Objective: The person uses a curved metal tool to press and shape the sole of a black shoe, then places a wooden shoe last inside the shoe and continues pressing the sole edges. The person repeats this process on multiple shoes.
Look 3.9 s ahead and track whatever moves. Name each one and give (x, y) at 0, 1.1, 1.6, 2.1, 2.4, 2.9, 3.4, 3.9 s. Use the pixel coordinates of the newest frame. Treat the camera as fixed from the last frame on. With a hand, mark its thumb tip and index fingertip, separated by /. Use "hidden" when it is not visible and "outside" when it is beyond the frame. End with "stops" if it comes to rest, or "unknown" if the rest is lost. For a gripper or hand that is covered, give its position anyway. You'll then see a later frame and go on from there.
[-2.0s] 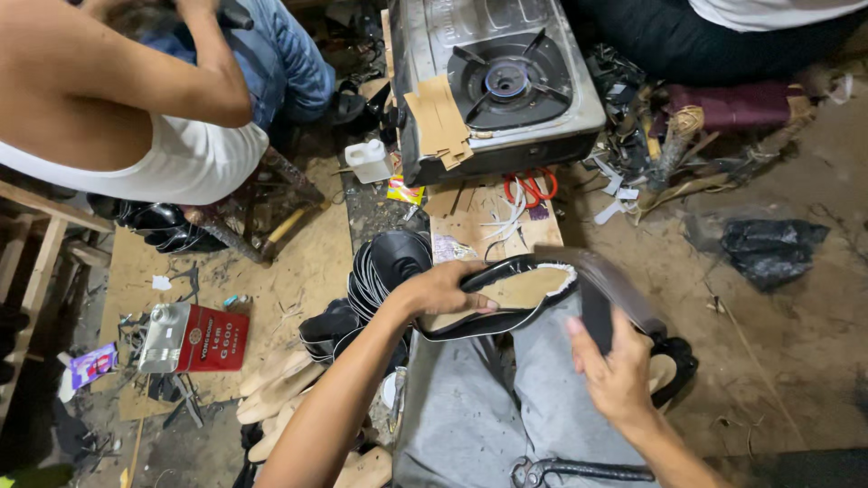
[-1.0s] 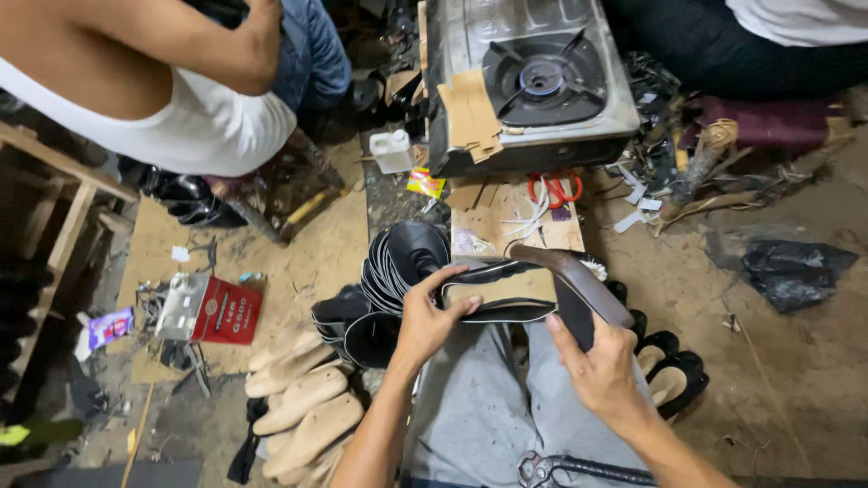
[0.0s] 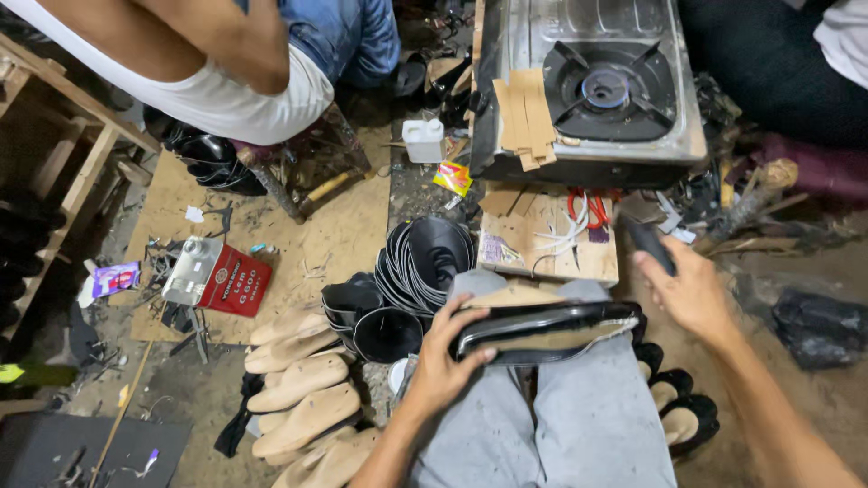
black shoe on a wooden last: (545, 328) (564, 319) (579, 323) (576, 322) (577, 318) (570, 310) (577, 306) (582, 307)
curved metal hammer tool with black handle: (643, 236) (567, 254) stops
metal pincers with black handles: hidden outside (556, 356) (543, 346) (539, 348) (544, 326) (573, 317) (579, 312)
left hand: (490, 355)/(481, 314) (537, 335)/(546, 301) (540, 338)/(554, 308) (532, 339)/(552, 310) (545, 334)/(554, 304) (555, 316)/(557, 283) (563, 315)/(567, 276) (582, 305)/(582, 276)
right hand: (634, 255)/(646, 246) outside (573, 397)/(569, 385) (553, 374)/(569, 363) (553, 366)/(566, 365) (561, 365)/(572, 357) (594, 354)/(605, 347) (590, 357)/(596, 349)

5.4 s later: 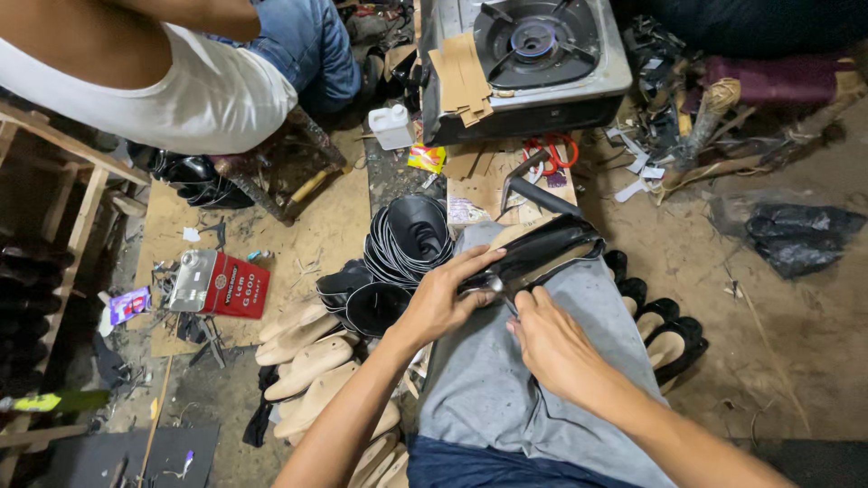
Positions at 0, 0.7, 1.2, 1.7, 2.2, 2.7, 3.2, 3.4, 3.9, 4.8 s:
black shoe on a wooden last: (532, 258) (534, 253) (537, 253) (527, 254) (520, 269) (550, 265) (553, 264) (547, 260) (542, 266) (531, 271)
curved metal hammer tool with black handle: (529, 191) (529, 191) (529, 191) (529, 191) (571, 172) (561, 296) (566, 324) (528, 327) (599, 288) (573, 293)
metal pincers with black handles: (507, 298) (517, 296) (522, 333) (541, 433) stops
left hand: (487, 298)/(497, 251) (501, 269)/(503, 235) (509, 272)/(507, 233) (513, 285)/(498, 237) (486, 311)/(481, 271) (514, 312)/(505, 278) (512, 309)/(506, 278) (507, 306)/(505, 272) (507, 306)/(500, 277) (502, 306)/(499, 278)
right hand: (517, 324)/(527, 313) (520, 318)/(533, 310) (529, 369)/(529, 363) (554, 180)/(560, 166) (560, 194)/(567, 172) (554, 331)/(562, 313) (553, 345)/(564, 325) (546, 359)/(548, 321) (580, 324)/(593, 316) (570, 323)/(588, 306)

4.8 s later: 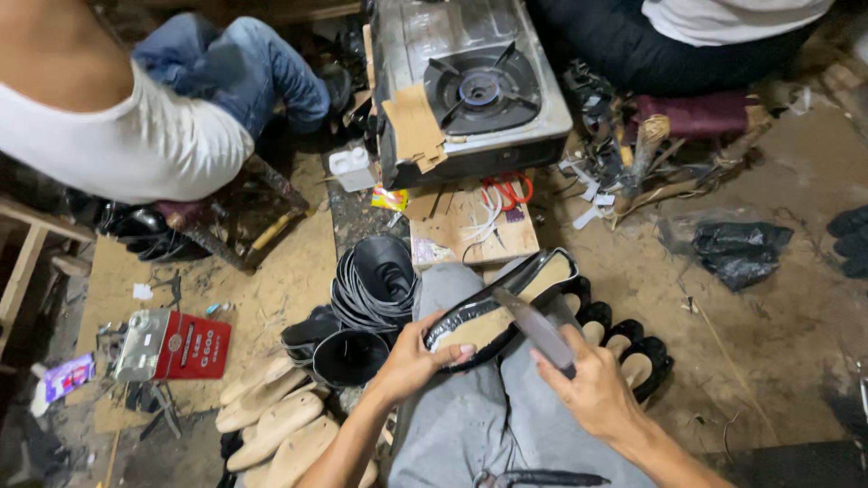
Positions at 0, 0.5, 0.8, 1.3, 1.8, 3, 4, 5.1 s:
black shoe on a wooden last: (496, 313) (475, 319) (460, 308) (478, 323) (448, 325) (507, 95) (504, 77) (496, 79)
curved metal hammer tool with black handle: (537, 333) (495, 304) (530, 214) (491, 228) stops
left hand: (471, 351)/(466, 322) (444, 357)/(442, 312) (390, 345)/(412, 299) (397, 359)/(418, 313) (394, 311)/(473, 302) (478, 336)/(485, 323) (460, 321)/(468, 310) (457, 321)/(465, 309)
right hand: (537, 362)/(552, 343) (490, 341)/(499, 319) (534, 238)/(546, 223) (516, 282)/(497, 275) (523, 370)/(521, 341) (502, 69)/(495, 81) (476, 51)/(485, 60) (460, 46)/(473, 59)

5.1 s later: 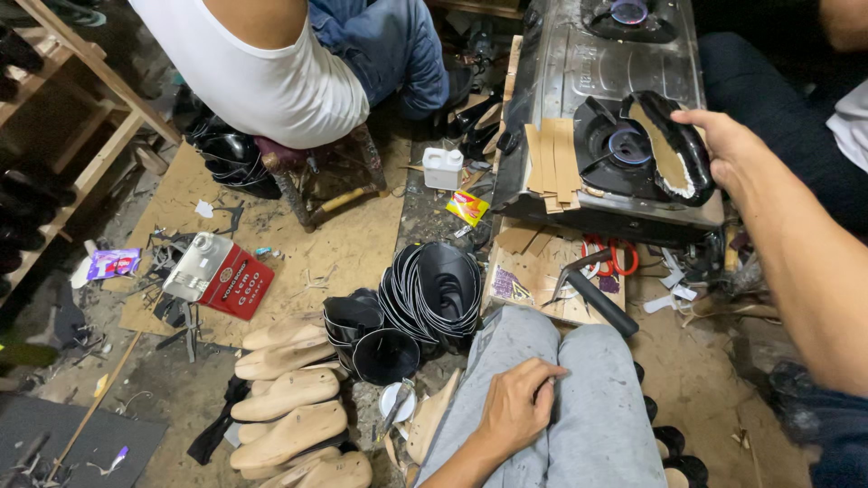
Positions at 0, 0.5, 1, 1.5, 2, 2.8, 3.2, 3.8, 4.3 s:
black shoe on a wooden last: (670, 146) (665, 126) (612, 361) (606, 413) (620, 371) (619, 404) (607, 413) (605, 411) (675, 387)
left hand: (548, 382)/(561, 374) (548, 383)/(560, 376) (554, 309)/(560, 294) (615, 401)/(583, 291) (625, 402)/(627, 305) (619, 433)/(629, 375) (620, 454)/(658, 413) (617, 447)/(632, 381) (640, 435)/(641, 379)
right hand: (654, 103)/(646, 116) (650, 171)/(705, 90) (623, 429)/(661, 340) (595, 464)/(571, 465) outside (692, 409)/(654, 372) (672, 414)/(623, 384) (646, 409)/(619, 381) (661, 428)/(730, 361)

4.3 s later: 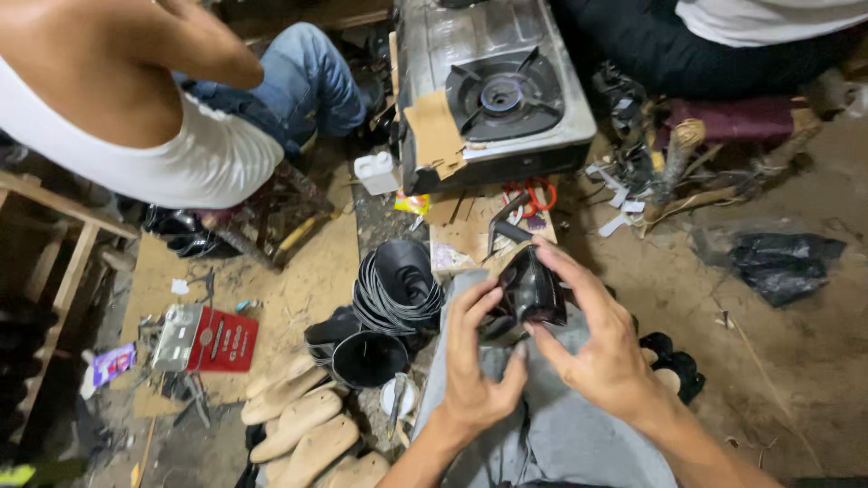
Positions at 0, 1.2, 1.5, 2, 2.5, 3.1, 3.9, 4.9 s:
black shoe on a wooden last: (526, 287) (533, 110) (516, 65) (466, 327) (521, 333) (553, 293) (542, 353) (524, 351)
metal pincers with black handles: hidden hidden hidden hidden (557, 425) (592, 282) (590, 318) (586, 301)
left hand: (521, 340)/(494, 290) (477, 337)/(468, 306) (464, 331)/(467, 312) (446, 286)/(436, 252) (555, 315)/(535, 256) (554, 305)/(544, 262) (551, 305)/(563, 268) (553, 289)/(565, 257)
right hand: (532, 326)/(546, 247) (530, 112)/(522, 129) (529, 124)/(554, 44) (521, 345)/(482, 353) (559, 448)/(564, 434) (566, 301)/(590, 290) (626, 366)/(612, 336) (593, 335)/(605, 324)

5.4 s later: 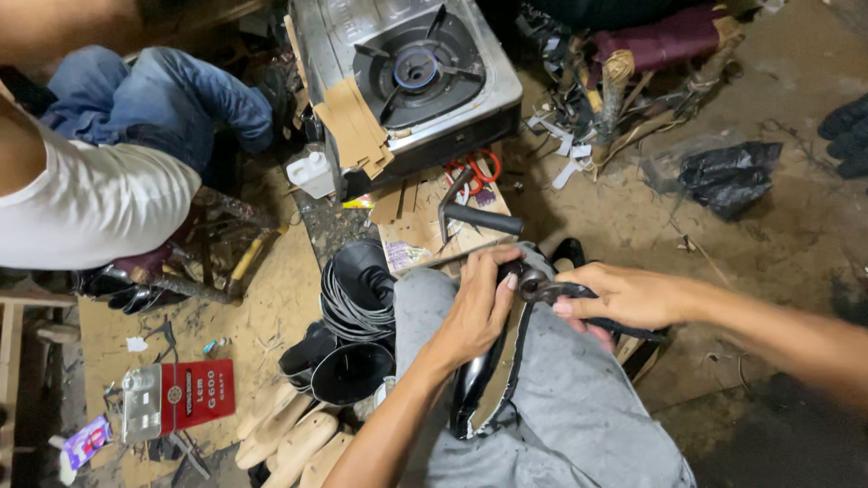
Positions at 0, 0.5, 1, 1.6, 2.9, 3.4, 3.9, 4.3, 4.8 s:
black shoe on a wooden last: (491, 355) (486, 366) (480, 361) (468, 363) (473, 367) (476, 363) (488, 363) (436, 310) (452, 346)
curved metal hammer tool with black handle: (468, 214) (468, 214) (468, 214) (532, 237) (544, 319) (585, 327) (482, 209) (472, 238) (472, 238)
metal pincers with black handles: (563, 294) (543, 307) (549, 383) outside outside outside (553, 486) (550, 481) (547, 477)
left hand: (512, 279)/(514, 253) (515, 281)/(511, 267) (511, 312)/(472, 256) (505, 339)/(487, 279) (515, 329)/(493, 274) (508, 326)/(492, 274) (505, 318)/(467, 264) (459, 307)/(394, 242) (486, 361)/(415, 331)
right hand: (556, 313)/(575, 317) (549, 336)/(565, 331) (495, 184)/(497, 180) (540, 276)/(548, 250) (563, 351)/(572, 324) (551, 344)/(556, 323) (504, 225)/(510, 206) (520, 234)/(521, 216) (568, 472)/(554, 453)

